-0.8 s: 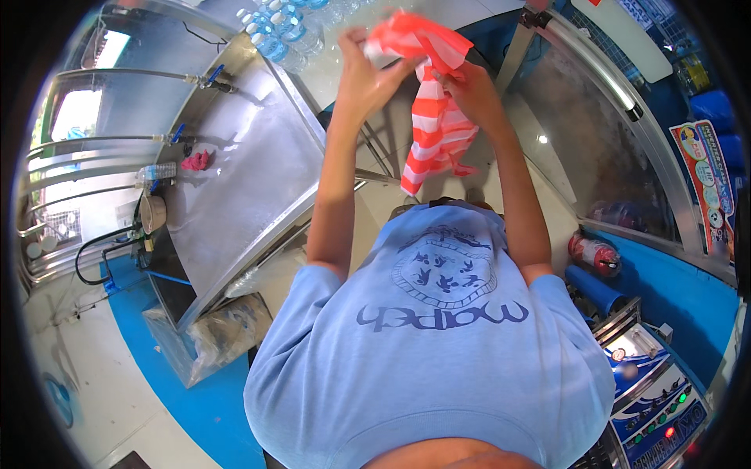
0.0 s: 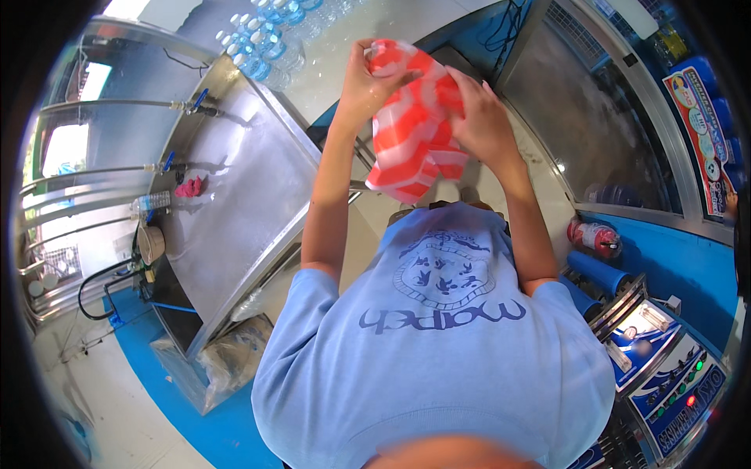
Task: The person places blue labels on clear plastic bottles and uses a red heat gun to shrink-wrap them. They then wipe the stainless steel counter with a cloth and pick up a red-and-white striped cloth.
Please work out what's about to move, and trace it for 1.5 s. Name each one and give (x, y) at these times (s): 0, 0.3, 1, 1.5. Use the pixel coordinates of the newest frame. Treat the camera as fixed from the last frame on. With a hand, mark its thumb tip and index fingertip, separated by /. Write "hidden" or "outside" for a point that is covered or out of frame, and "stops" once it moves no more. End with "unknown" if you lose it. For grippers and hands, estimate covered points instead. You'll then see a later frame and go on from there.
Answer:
red-and-white striped plastic bag: (413, 120) (419, 120) (506, 78) (474, 137)
left hand: (400, 76)/(381, 50) (393, 97)/(396, 65) (457, 36)/(457, 22) (455, 171)/(451, 169)
right hand: (463, 94)/(468, 66) (466, 102)/(479, 79) (579, 81)/(575, 80) (521, 198)/(520, 188)

